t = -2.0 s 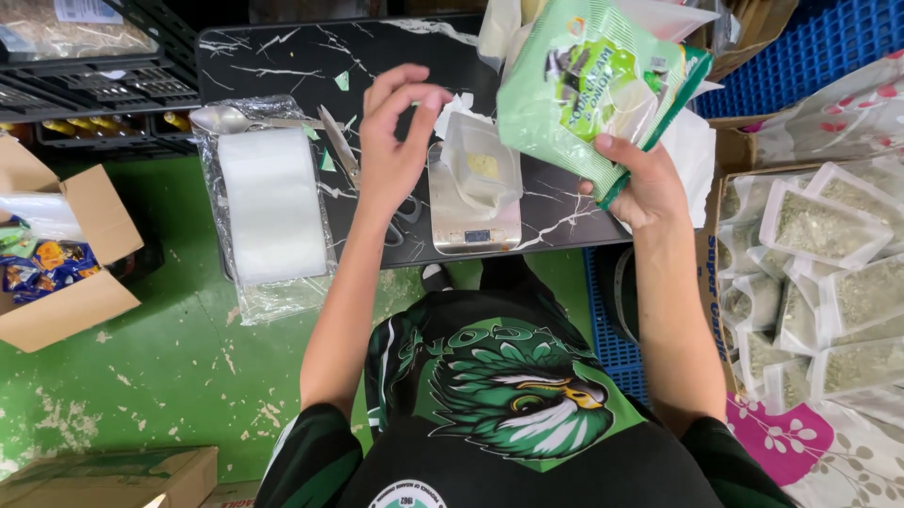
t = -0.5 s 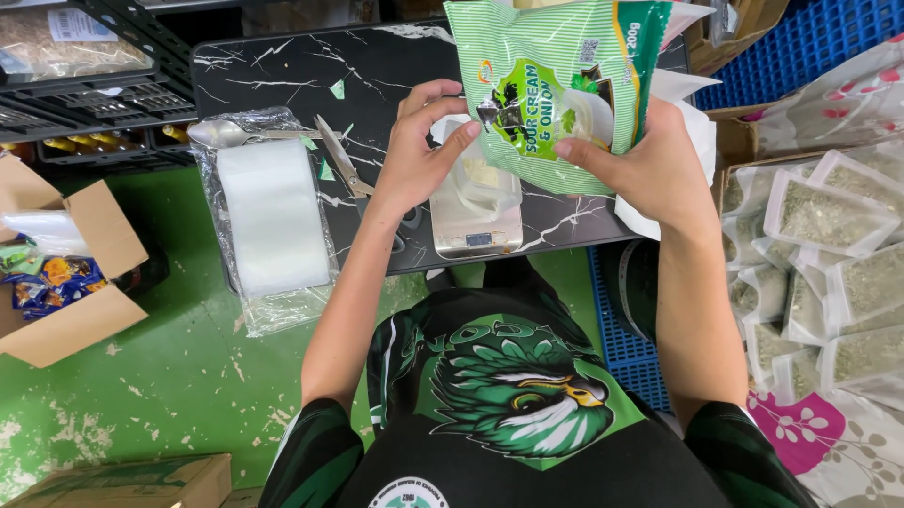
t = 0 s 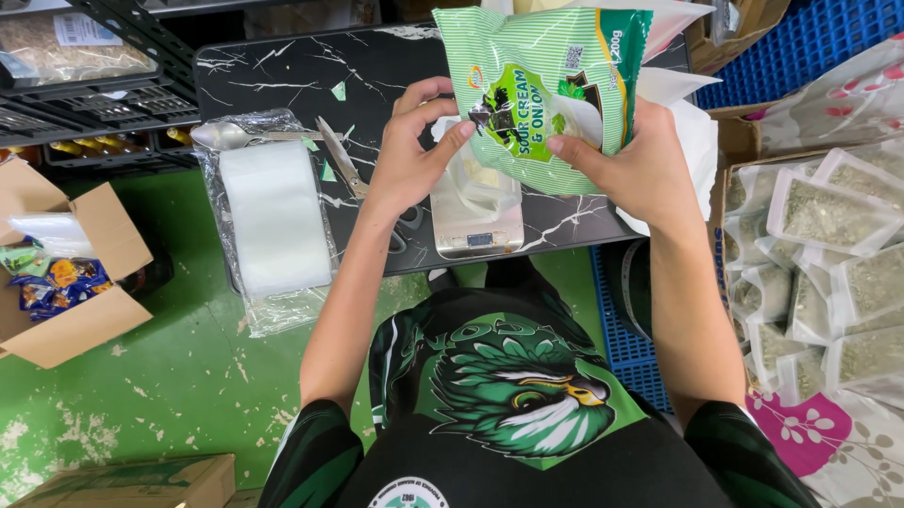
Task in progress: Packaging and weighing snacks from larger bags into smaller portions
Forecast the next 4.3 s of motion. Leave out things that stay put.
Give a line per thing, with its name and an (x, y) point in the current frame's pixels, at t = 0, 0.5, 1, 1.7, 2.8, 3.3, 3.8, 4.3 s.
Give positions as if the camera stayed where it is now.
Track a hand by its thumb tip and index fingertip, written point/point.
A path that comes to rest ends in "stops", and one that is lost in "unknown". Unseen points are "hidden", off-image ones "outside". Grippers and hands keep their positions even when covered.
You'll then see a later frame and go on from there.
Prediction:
green sour cream and onion powder bag: (541, 96) (532, 101) (555, 91) (565, 89) (570, 86) (567, 89) (579, 90) (587, 99)
left hand: (471, 125)/(472, 116) (471, 124)/(469, 115) (467, 127)/(468, 118) (469, 120)/(479, 109) (481, 121)/(488, 133) (480, 123)/(478, 145) (484, 120)/(489, 127) (477, 113)/(485, 91)
right hand: (552, 140)/(565, 111) (547, 135)/(560, 121) (561, 128)/(571, 103) (569, 120)/(585, 93) (569, 116)/(586, 83) (566, 121)/(580, 94) (573, 122)/(591, 88) (579, 122)/(586, 96)

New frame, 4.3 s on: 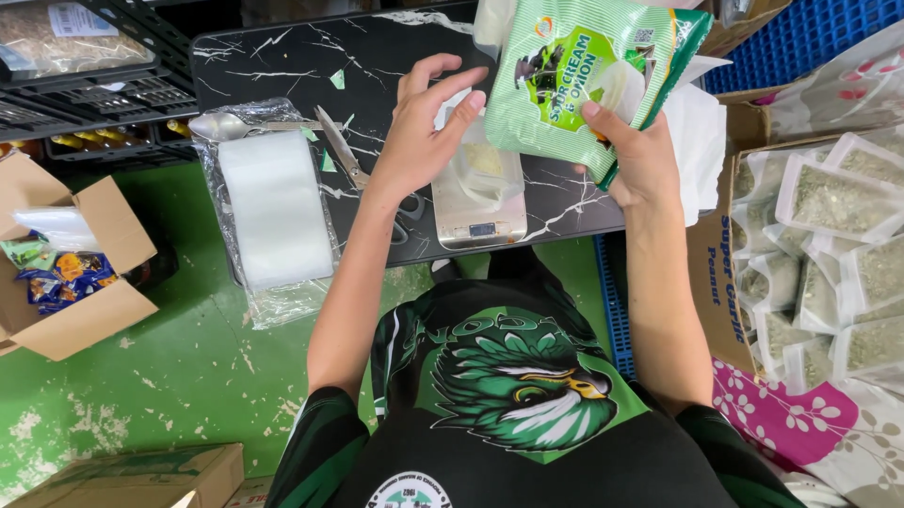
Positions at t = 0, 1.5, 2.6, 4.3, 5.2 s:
green sour cream and onion powder bag: (590, 82) (576, 85) (566, 84) hidden (324, 31)
white paper towel: (698, 148) (698, 148) (698, 148) (698, 148) (726, 171)
left hand: (477, 98)/(485, 76) (488, 112)/(492, 100) (463, 99)/(478, 88) unknown
right hand: (582, 106)/(589, 79) (568, 117)/(585, 92) (609, 99)/(578, 97) (602, 146)/(577, 139) (739, 155)/(739, 146)

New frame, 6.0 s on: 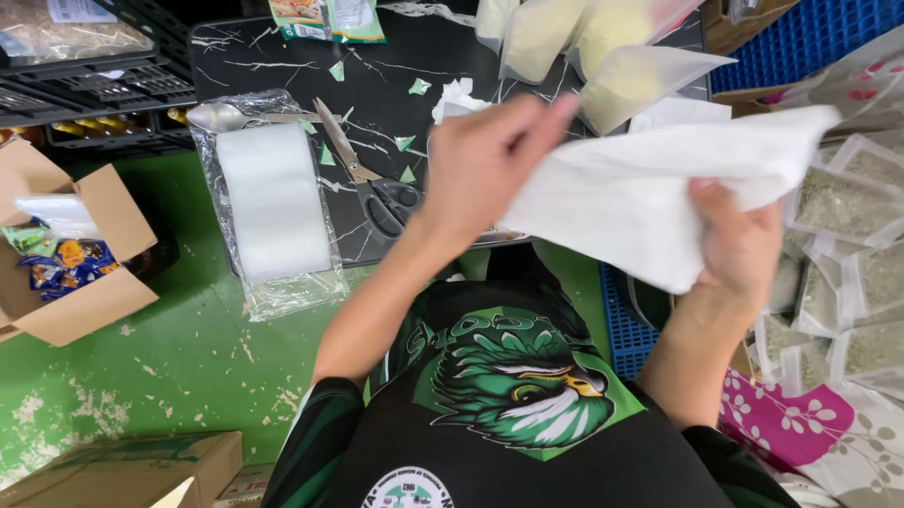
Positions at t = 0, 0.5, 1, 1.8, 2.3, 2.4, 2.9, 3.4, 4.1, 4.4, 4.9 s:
translucent pouch with yellow powder: (478, 148) (478, 148) (472, 148) (507, 150) (516, 156) (517, 154) (507, 175) (502, 178) (509, 158) (479, 156) (488, 162)
white paper towel: (657, 186) (657, 202) (555, 126) (531, 154) (549, 153) (545, 154) (554, 164) (559, 214) (522, 197) (511, 174) (524, 177)
left hand: (569, 123)/(527, 166) (602, 219)/(641, 177) (442, 119)/(446, 99) (518, 133)/(524, 140) (527, 137)/(530, 146) (523, 133)/(527, 142) (521, 106)/(521, 120) (528, 103)/(528, 116) (504, 167)/(511, 141) (487, 166)/(493, 160) (498, 151)/(503, 152)
right hand: (699, 177)/(724, 131) (679, 194)/(643, 167) (583, 154)/(560, 104) (538, 157)/(525, 139) (545, 157)/(563, 121) (548, 159)/(556, 124) (574, 176)/(557, 145) (590, 218)/(535, 184) (549, 193)/(495, 157) (515, 170)/(481, 121) (543, 174)/(508, 118)

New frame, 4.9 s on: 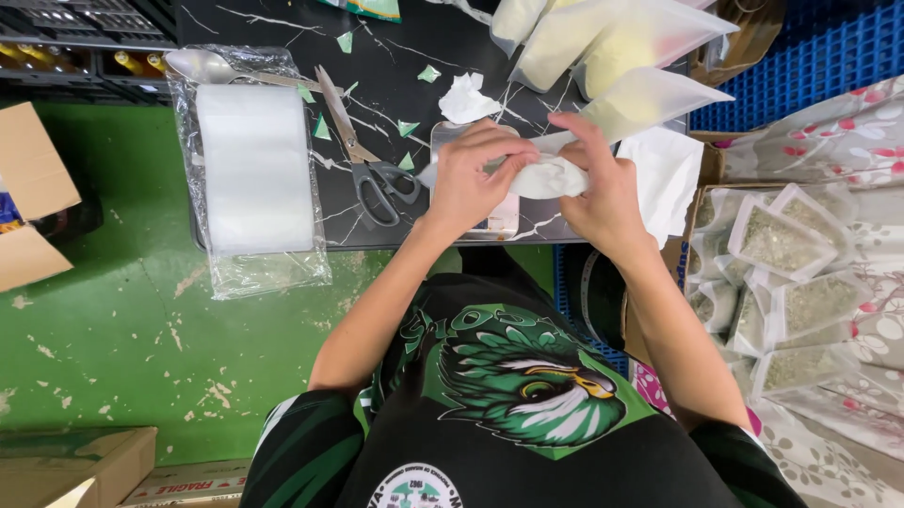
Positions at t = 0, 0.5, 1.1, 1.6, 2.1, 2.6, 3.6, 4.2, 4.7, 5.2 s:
white paper towel: (548, 178) (576, 178) (619, 130) (563, 98) (457, 121) (440, 144) (579, 156) (618, 169) (582, 170) (597, 157)
left hand: (535, 148)/(541, 149) (501, 142)/(503, 138) (502, 156)/(509, 131) (485, 160)/(415, 65) (385, 133)/(378, 84) (402, 153)/(407, 132) (510, 163)/(504, 95) (561, 203)/(527, 106) (554, 205)/(526, 105) (564, 219)/(514, 99)
right hand: (570, 177)/(554, 116) (601, 195)/(587, 120) (623, 129)/(627, 101) (580, 102)/(582, 73) (471, 111)/(464, 60) (460, 154)/(439, 125) (585, 157)/(578, 151) (616, 161)/(630, 158) (554, 179)/(572, 119) (581, 176)/(613, 112)

